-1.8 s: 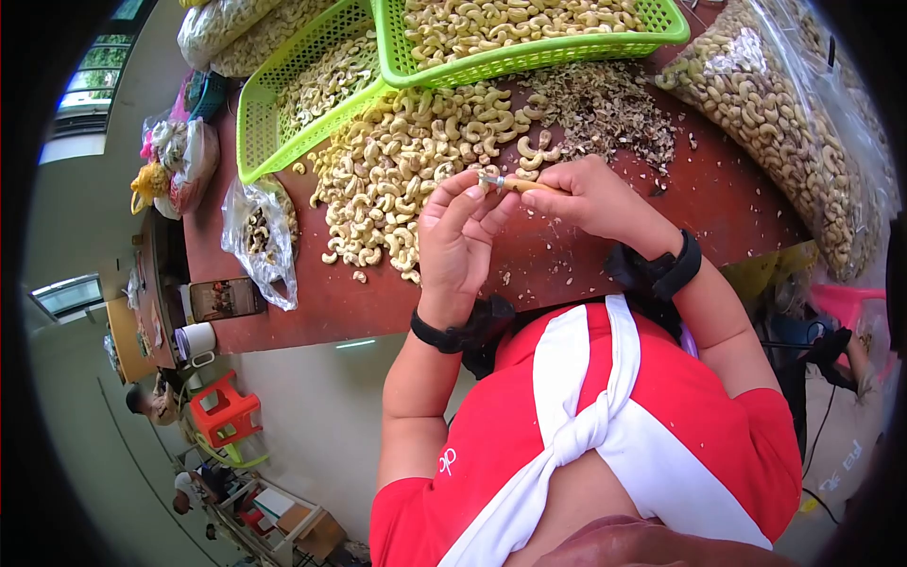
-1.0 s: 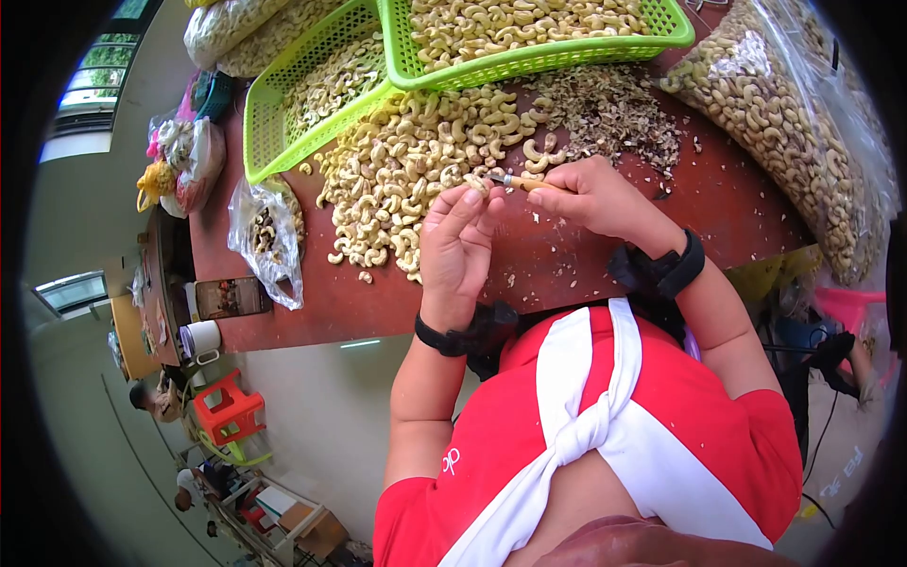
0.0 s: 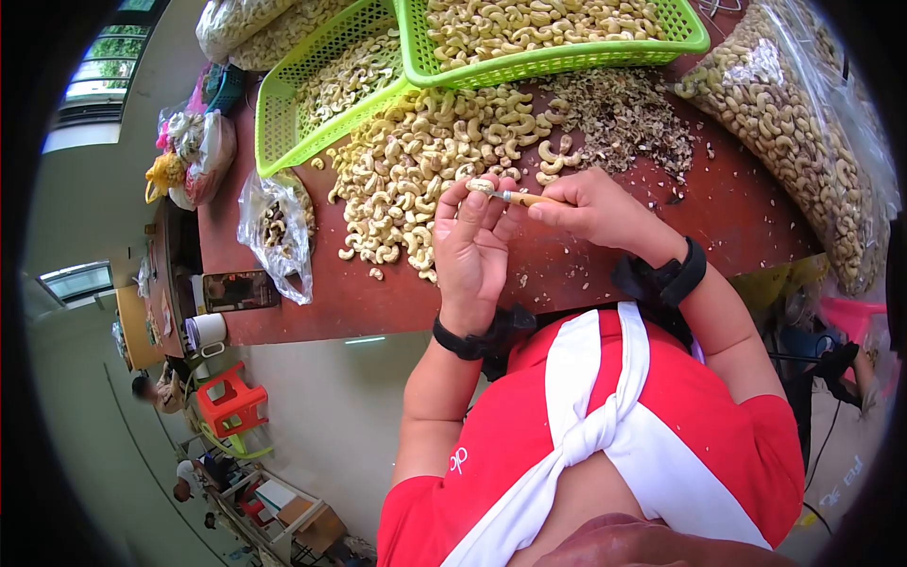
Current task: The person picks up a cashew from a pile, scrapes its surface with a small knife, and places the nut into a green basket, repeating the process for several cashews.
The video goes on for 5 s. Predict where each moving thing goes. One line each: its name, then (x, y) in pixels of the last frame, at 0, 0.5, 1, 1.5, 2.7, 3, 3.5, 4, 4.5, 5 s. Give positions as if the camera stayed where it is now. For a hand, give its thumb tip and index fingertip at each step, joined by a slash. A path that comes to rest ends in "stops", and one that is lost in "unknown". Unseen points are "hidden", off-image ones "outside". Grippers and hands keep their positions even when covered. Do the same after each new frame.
small knife with wooden handle: (522, 198) (515, 193) (516, 194) (517, 190) (519, 191) (518, 192) (525, 187) (549, 171) (623, 141) (541, 160)
pale cashew nut: (480, 186) (476, 185) (477, 183) (483, 182) (490, 181) (491, 185) (496, 181) (503, 193) hidden hidden
left hand: (478, 196)/(469, 182) (476, 195)/(463, 184) (478, 196)/(463, 179) (485, 195)/(474, 173) (487, 196)/(483, 173) (487, 199)/(485, 178) (493, 194)/(490, 174) (501, 201)/(497, 179) (522, 126)/(509, 96) (554, 180)/(567, 171)
right hand: (534, 215)/(544, 218) (526, 212)/(534, 212) (528, 211)/(536, 216) (530, 208)/(548, 218) (530, 209)/(550, 219) (532, 206)/(558, 220) (536, 203)/(557, 220) (556, 187)/(574, 209) (626, 154)/(644, 182) (556, 184)/(573, 195)

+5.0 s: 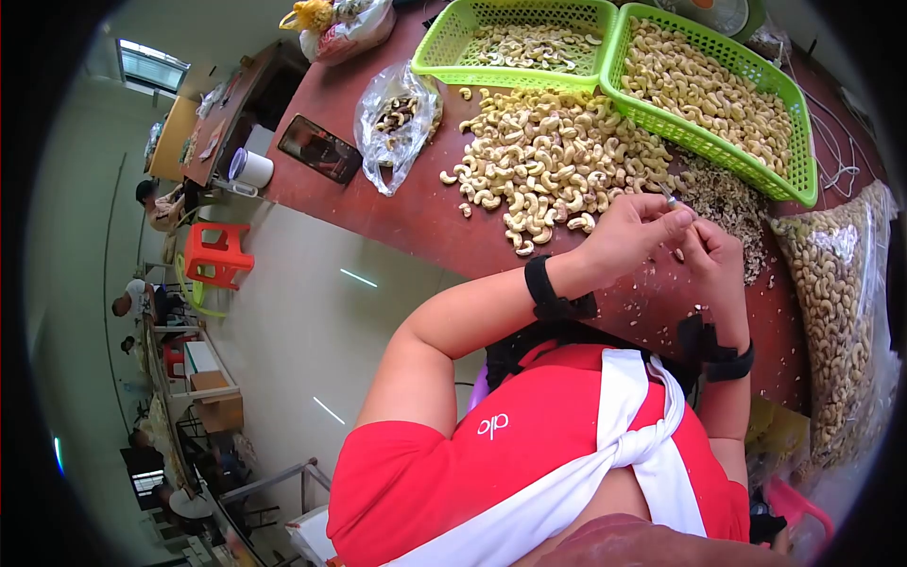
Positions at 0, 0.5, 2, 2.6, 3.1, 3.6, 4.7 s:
small knife with wooden handle: (675, 204) (675, 214) hidden (700, 258) (700, 258) (698, 258) (659, 238)
pale cashew nut: (656, 248) (656, 248) (656, 248) (656, 248) (656, 248) hidden (641, 214)
left hand: (688, 220)/(691, 222) (686, 230)/(693, 228) (617, 224)/(622, 221) (615, 230)/(623, 221) (614, 229)/(617, 215) (659, 258)/(667, 243) (637, 226)/(645, 200)

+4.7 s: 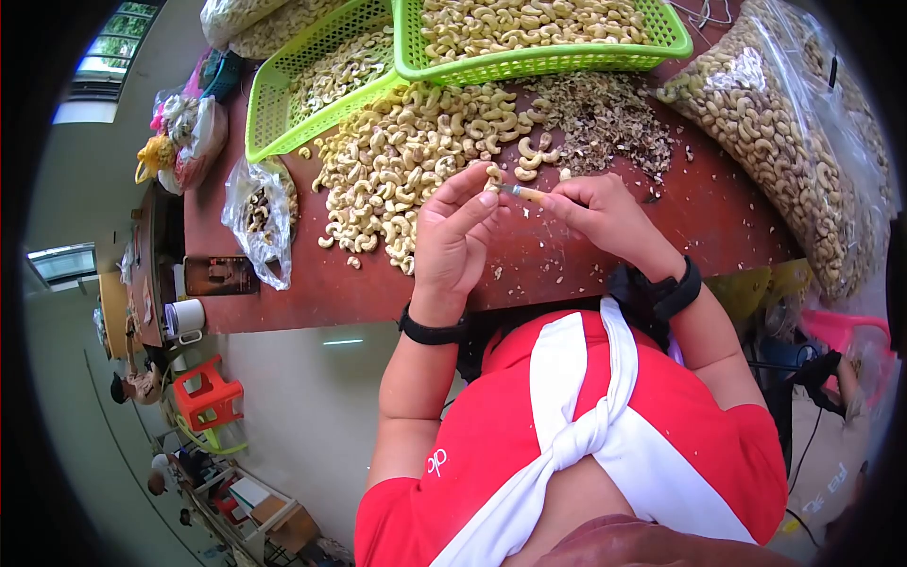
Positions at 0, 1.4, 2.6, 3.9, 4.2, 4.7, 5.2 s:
small knife with wooden handle: (524, 193) (524, 184) (536, 172) (515, 191) (515, 186) (522, 182) (524, 178)
left hand: (489, 198)/(486, 166) (490, 190)/(490, 171) (476, 183)/(484, 180) (487, 195)/(482, 164) stops
right hand: (546, 202)/(553, 212) (542, 190)/(558, 213) (553, 177)/(573, 208) (534, 193)/(545, 218) (534, 190)/(543, 215) (538, 184)/(550, 214) (538, 182)/(555, 212)

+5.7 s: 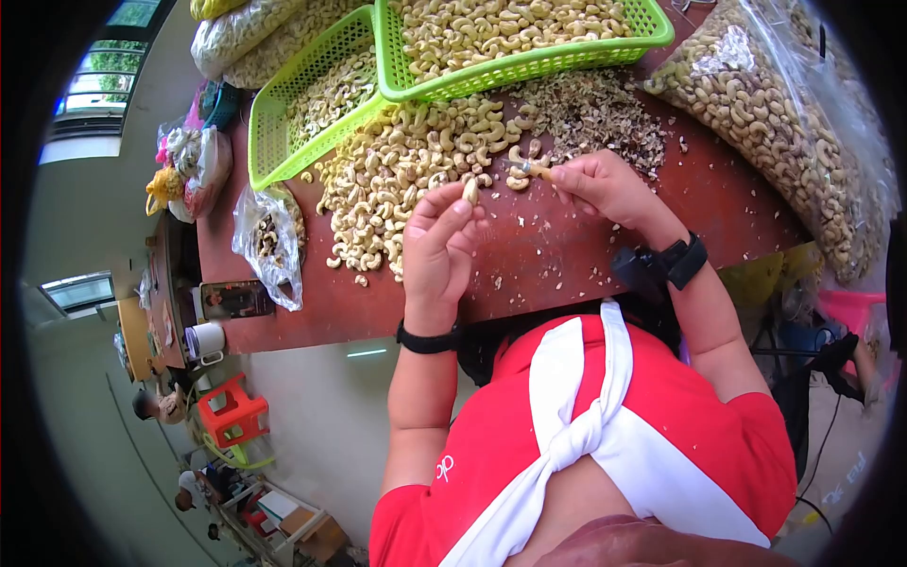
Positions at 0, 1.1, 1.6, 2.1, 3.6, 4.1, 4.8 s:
small knife with wooden handle: (536, 169) (517, 171) (611, 129) (667, 142) (510, 187) (503, 189) (535, 157)
left hand: (462, 208)/(459, 185) (524, 176)/(542, 167) (508, 163)/(499, 154) outside (475, 185)/(475, 169) (468, 189)/(469, 178) (461, 167)/(459, 158)
right hand: (552, 173)/(569, 206) (543, 182)/(544, 195) (623, 141)/(618, 165) (676, 154)/(668, 175) (532, 199)/(543, 212) (520, 199)/(529, 205) (556, 170)/(566, 186)

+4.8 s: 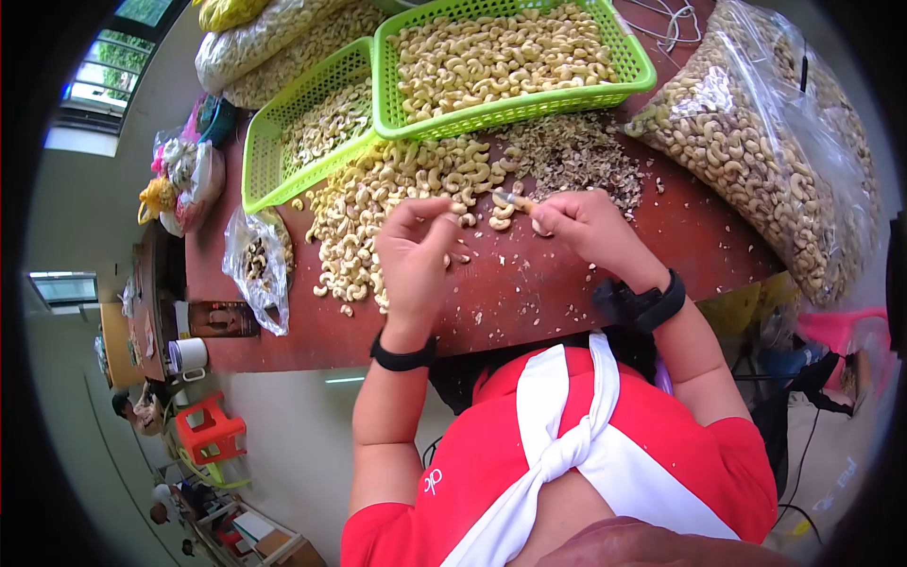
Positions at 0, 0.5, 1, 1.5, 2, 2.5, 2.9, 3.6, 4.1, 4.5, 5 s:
small knife with wooden handle: (517, 201) (594, 192) (605, 194) (556, 204) (503, 228) (477, 229) (465, 233) (476, 210) (536, 166) (560, 163) (569, 188)
pale cashew nut: (458, 208) (479, 119) (498, 42) (434, 202) (449, 237) (478, 249) (467, 253) (484, 233) hidden hidden hidden
left hand: (448, 210)/(447, 201) (500, 49)/(506, 41) (485, 40)/(497, 31) (432, 216)/(422, 190) (447, 256)/(440, 221) (466, 253)/(464, 234) (460, 251)/(455, 242) (474, 240)/(473, 228) (324, 157)/(314, 153) (307, 214)/(301, 204) (328, 208)/(322, 208)
right hand: (536, 215)/(546, 229) (609, 205)/(616, 229) (616, 206)/(619, 230) (567, 215)/(577, 239) (520, 239)/(540, 254) (494, 243)/(508, 248) (479, 250)/(501, 246) (490, 227)/(503, 234) (546, 182)/(554, 202) (572, 178)/(578, 204) (576, 199)/(590, 223)

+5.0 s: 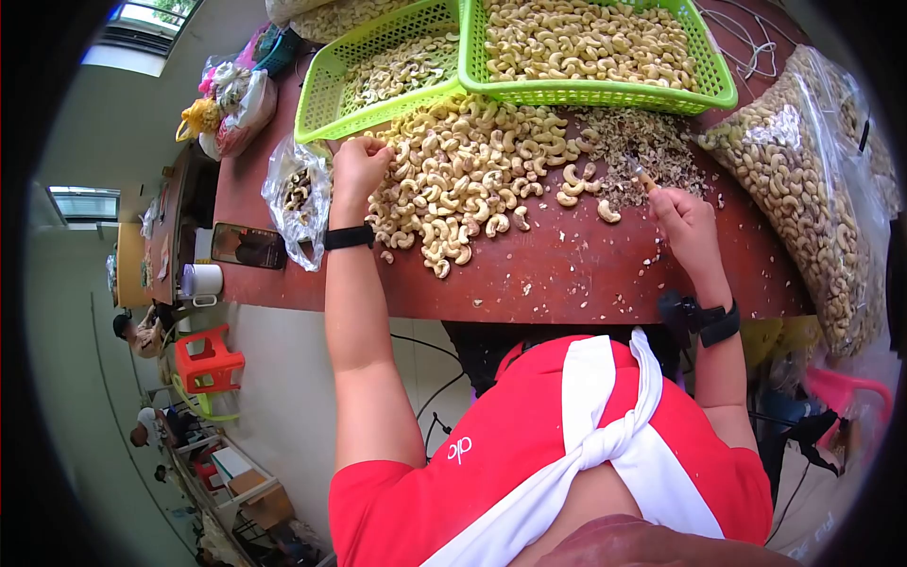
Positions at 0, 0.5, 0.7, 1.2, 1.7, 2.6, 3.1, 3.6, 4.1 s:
small knife with wooden handle: (646, 180) (654, 188) (637, 194) (627, 203) (567, 219) (560, 214) (564, 212) (567, 206) (577, 197)
cashew nut with brown skin patches: (520, 217) (520, 217) (520, 217) (574, 206) (544, 201) (536, 203) (539, 201) (541, 199) (545, 195)
left hand: (389, 149)/(383, 149) (410, 116)/(396, 95) (534, 199)/(531, 183) (569, 209)/(574, 197) (540, 217)/(548, 182) (540, 219)/(543, 190) (545, 216)/(550, 187) (546, 212)/(550, 187) (546, 203)/(546, 185)
right hand: (652, 192)/(658, 218) (661, 199)/(666, 224) (646, 208)/(650, 225) (635, 219)/(639, 230) (583, 233)/(590, 243) (578, 221)/(598, 242) (579, 221)/(593, 247) (580, 215)/(589, 242) (589, 207)/(599, 237)

